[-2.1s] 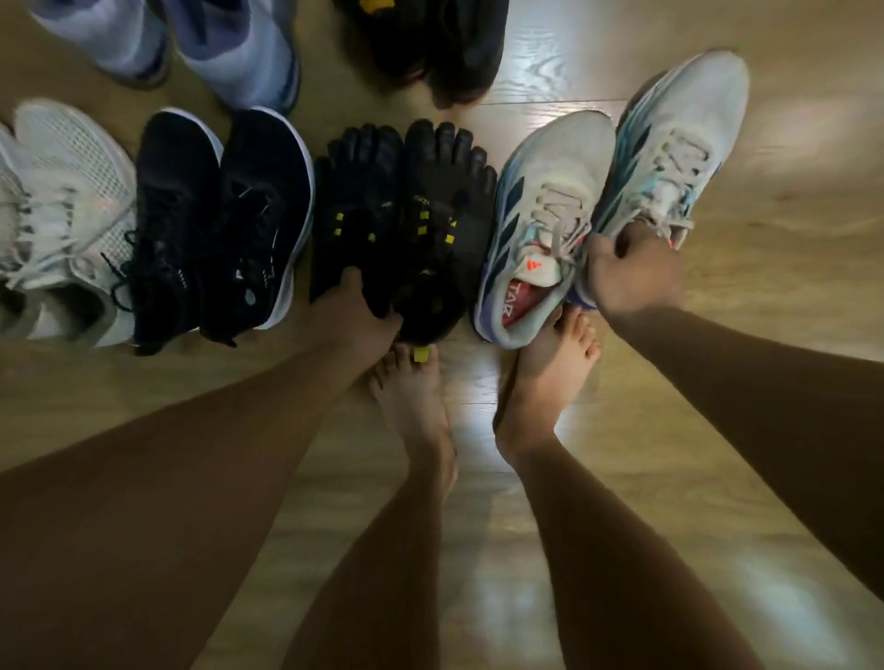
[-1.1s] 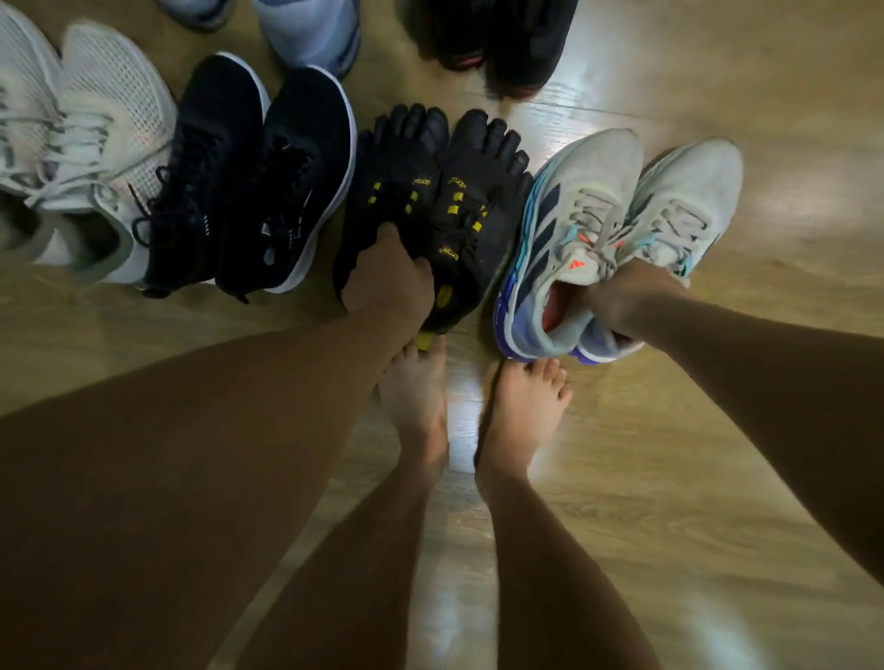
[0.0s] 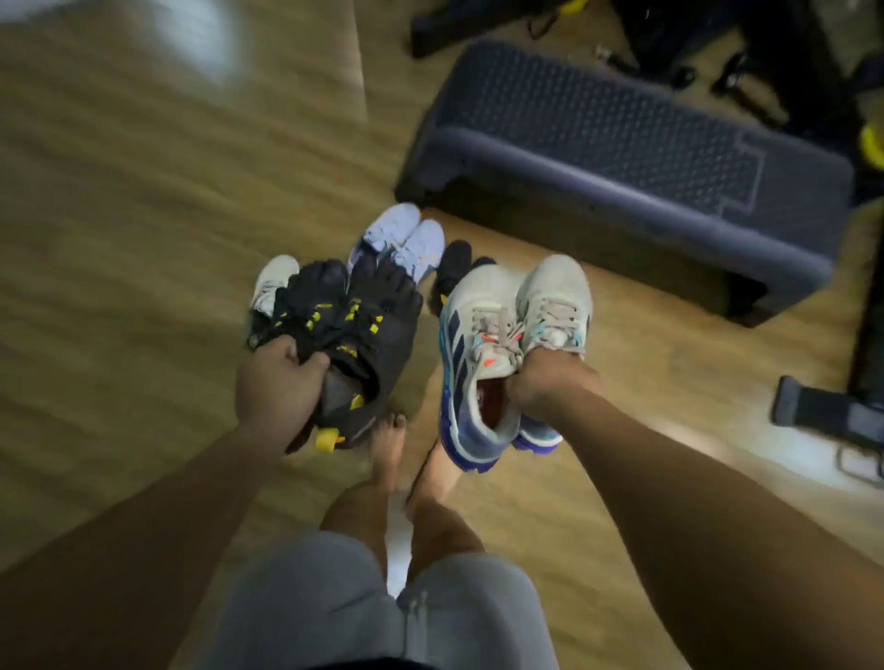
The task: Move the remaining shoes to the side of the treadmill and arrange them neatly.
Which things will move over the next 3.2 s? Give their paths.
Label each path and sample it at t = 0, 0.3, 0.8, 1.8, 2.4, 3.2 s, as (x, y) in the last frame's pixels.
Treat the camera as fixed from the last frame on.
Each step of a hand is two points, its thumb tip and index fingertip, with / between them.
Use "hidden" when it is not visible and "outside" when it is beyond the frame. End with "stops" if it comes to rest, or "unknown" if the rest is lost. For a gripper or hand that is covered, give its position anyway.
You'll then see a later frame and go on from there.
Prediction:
pair of black toe shoes with yellow marks: (345, 343) (220, 366) outside outside outside outside
pair of white running shoes with blue heels: (514, 356) (423, 318) (70, 377) outside outside outside
left hand: (315, 357)/(294, 374) (170, 391)/(125, 429) outside outside outside outside
right hand: (508, 369)/(526, 368) (422, 317)/(449, 301) (53, 383)/(145, 309) outside outside outside

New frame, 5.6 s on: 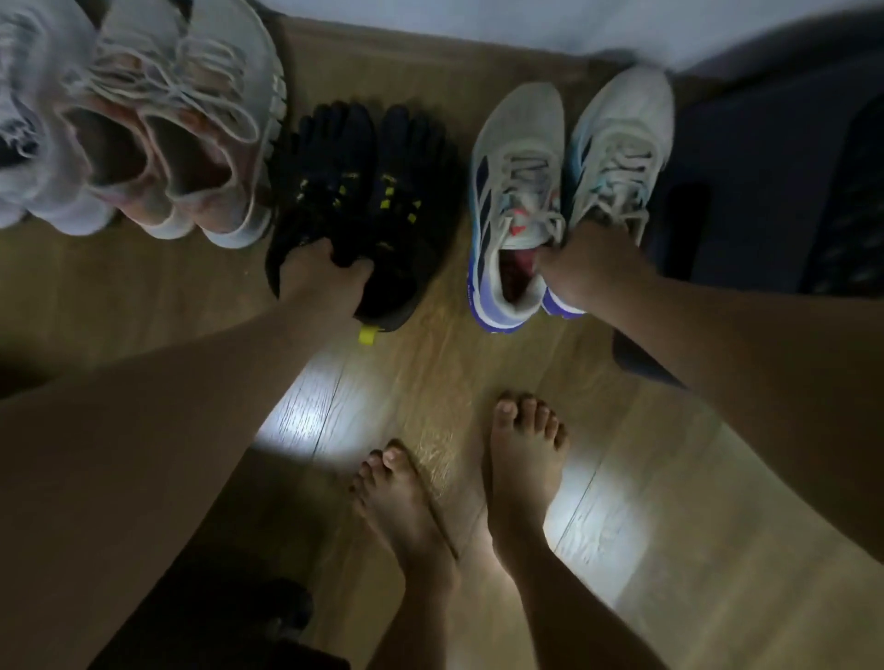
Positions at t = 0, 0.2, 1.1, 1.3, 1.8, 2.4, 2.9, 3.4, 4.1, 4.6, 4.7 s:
pair of black toe shoes with yellow marks: hidden (364, 211) (375, 130) (371, 132) (371, 132) (371, 132) (371, 132) hidden hidden hidden hidden
pair of white running shoes with blue heels: (566, 200) (564, 205) (563, 176) (563, 176) (563, 176) (563, 176) (563, 176) hidden hidden hidden hidden
right hand: (535, 239)/(562, 262) (518, 255)/(566, 269) (528, 287)/(539, 277) (479, 355)/(474, 305) (502, 383)/(499, 324) unknown

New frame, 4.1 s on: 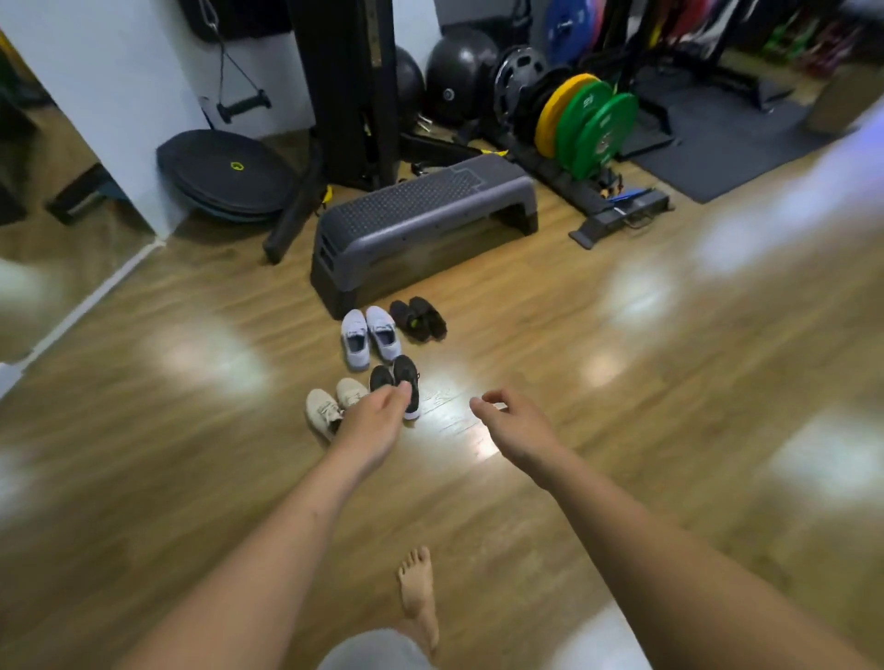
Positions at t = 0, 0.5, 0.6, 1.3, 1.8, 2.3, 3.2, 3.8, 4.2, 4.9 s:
pair of light blue sneakers with orange accents: (370, 336) (370, 336) (370, 336) (370, 336) (370, 336) (370, 336) hidden hidden (388, 286) (373, 238)
pair of black slip-on shoes: (417, 319) (417, 319) (417, 319) (417, 319) (417, 319) (417, 315) (424, 318) (426, 316) (423, 245) (372, 156)
left hand: (407, 379)/(412, 408) (401, 263)/(407, 287) (404, 247)/(408, 271) (421, 200)/(425, 217) (417, 257)/(417, 263) (430, 327)/(426, 329) unknown
right hand: (474, 396)/(479, 398) (444, 268)/(452, 276) (447, 250)/(453, 259) (452, 198)/(455, 204) (431, 251)/(434, 256) (434, 322)/(436, 324) (433, 318)/(437, 320) (434, 316)/(438, 316) (429, 236)/(432, 238) (388, 126)/(394, 134)

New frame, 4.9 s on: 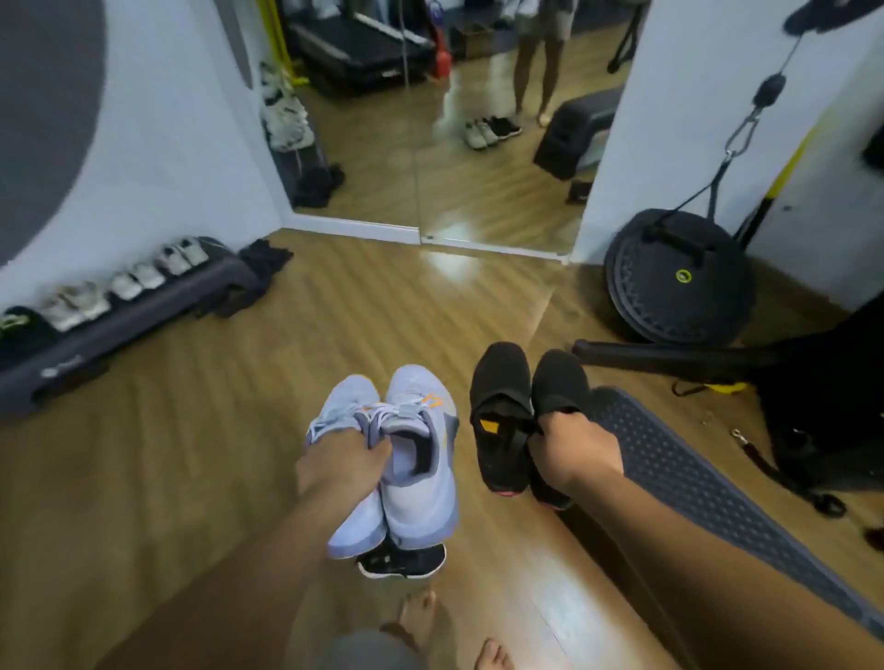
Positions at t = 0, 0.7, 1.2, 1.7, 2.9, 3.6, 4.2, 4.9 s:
pair of light blue sneakers with orange accents: (387, 456) outside outside outside outside outside outside outside
pair of black slip-on shoes: (530, 421) outside outside outside outside outside outside outside
left hand: (386, 435)/(371, 442) outside outside outside outside outside outside outside
right hand: (540, 430)/(539, 447) outside/(19, 613) outside outside outside outside outside outside

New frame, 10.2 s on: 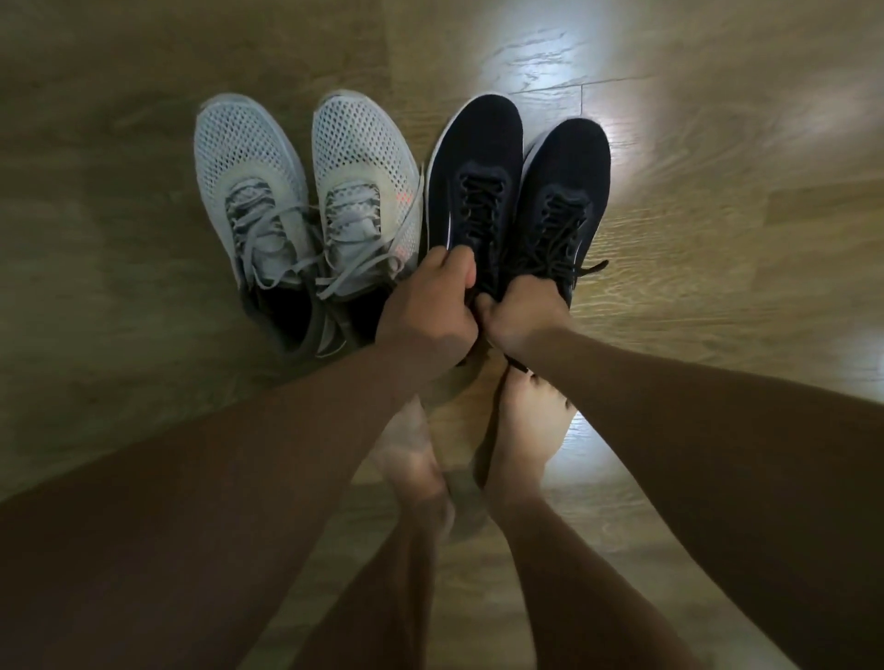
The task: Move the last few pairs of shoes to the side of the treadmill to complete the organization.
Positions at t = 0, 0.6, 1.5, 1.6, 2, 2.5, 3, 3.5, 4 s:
pair of black lace-up sneakers with white soles: (517, 214) hidden hidden hidden hidden hidden hidden outside outside

